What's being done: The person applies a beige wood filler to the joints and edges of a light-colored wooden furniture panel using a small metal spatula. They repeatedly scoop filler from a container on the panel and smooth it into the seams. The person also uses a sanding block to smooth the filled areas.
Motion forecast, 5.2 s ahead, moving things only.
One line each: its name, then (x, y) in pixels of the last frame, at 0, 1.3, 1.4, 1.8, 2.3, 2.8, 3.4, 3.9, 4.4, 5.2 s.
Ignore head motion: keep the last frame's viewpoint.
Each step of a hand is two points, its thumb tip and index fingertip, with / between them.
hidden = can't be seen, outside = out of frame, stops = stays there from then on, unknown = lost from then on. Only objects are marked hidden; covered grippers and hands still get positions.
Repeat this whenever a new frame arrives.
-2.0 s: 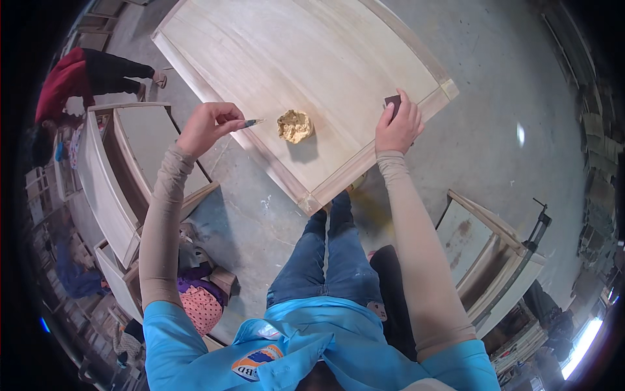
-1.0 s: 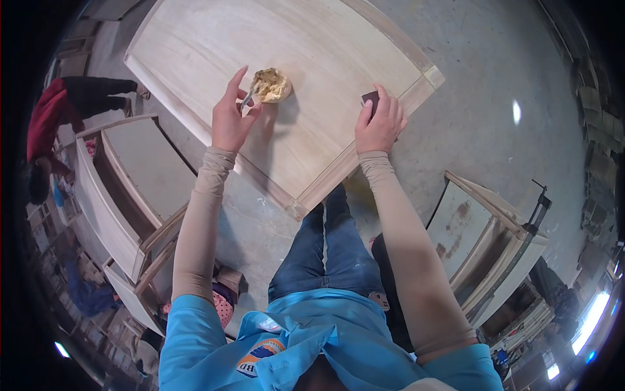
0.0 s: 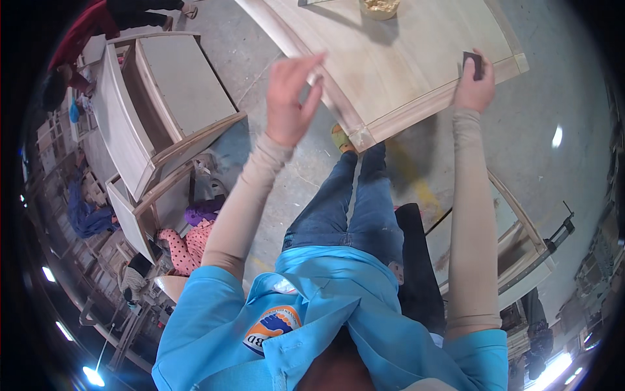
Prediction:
dark brown sanding block: (473, 65) (321, 139) (325, 138) (343, 123) (364, 124) hidden hidden (332, 131) (327, 97) (342, 102)
left hand: (319, 82)/(324, 51) (323, 121)/(335, 123) (330, 121)/(338, 121) (348, 126)/(341, 120) (364, 128)/(359, 123) (377, 123)/(371, 120) (342, 141)/(336, 138) (335, 136)/(331, 130) (356, 134)/(367, 130) (358, 145)/(373, 142)
right hand: (465, 61)/(475, 52) (442, 72)/(465, 53) (450, 56)/(471, 42) stops

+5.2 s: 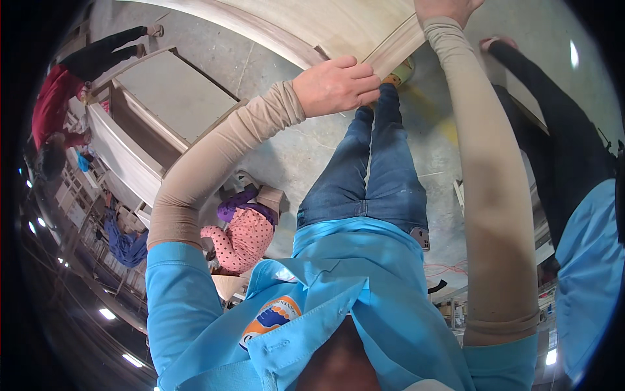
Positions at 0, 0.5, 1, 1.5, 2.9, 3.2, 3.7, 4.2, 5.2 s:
dark brown sanding block: (321, 53) (270, 31) (309, 53) (319, 58) (311, 52) (319, 57) (314, 48) (240, 14) (317, 90)
left hand: (355, 96)/(372, 89) (314, 63)/(332, 51) (352, 89)/(368, 80) (356, 98)/(372, 91) (353, 91)/(368, 85) (357, 97)/(373, 91) (347, 91)/(362, 86) (241, 22)/(246, 13) (325, 89)/(316, 91)

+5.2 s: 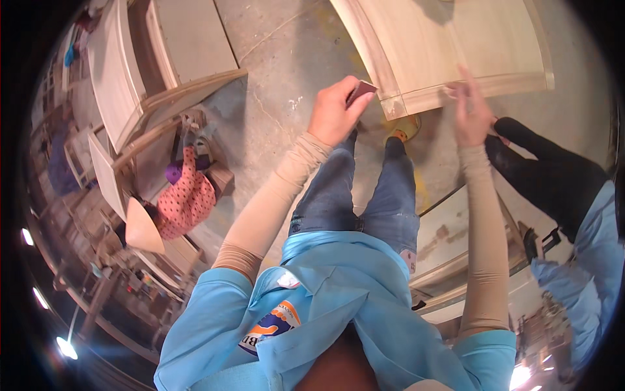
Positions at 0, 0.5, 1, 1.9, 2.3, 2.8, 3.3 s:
dark brown sanding block: (361, 92) (377, 83) (373, 65) (393, 106) (409, 145) (479, 96) (546, 122)
small worn sandpaper piece: (451, 91) (510, 42) (507, 41) (510, 43) hidden hidden hidden
left hand: (369, 94)/(359, 92) (386, 81)/(373, 87) (380, 64)/(368, 70) (399, 110)/(388, 108) (414, 147)/(405, 146) (485, 99)/(482, 93) (521, 87)/(531, 68)
right hand: (457, 90)/(460, 66) (505, 42)/(514, 27) (502, 44)/(510, 28) (504, 47)/(511, 32) (501, 48)/(510, 33) (502, 107)/(502, 81) (546, 114)/(540, 111)

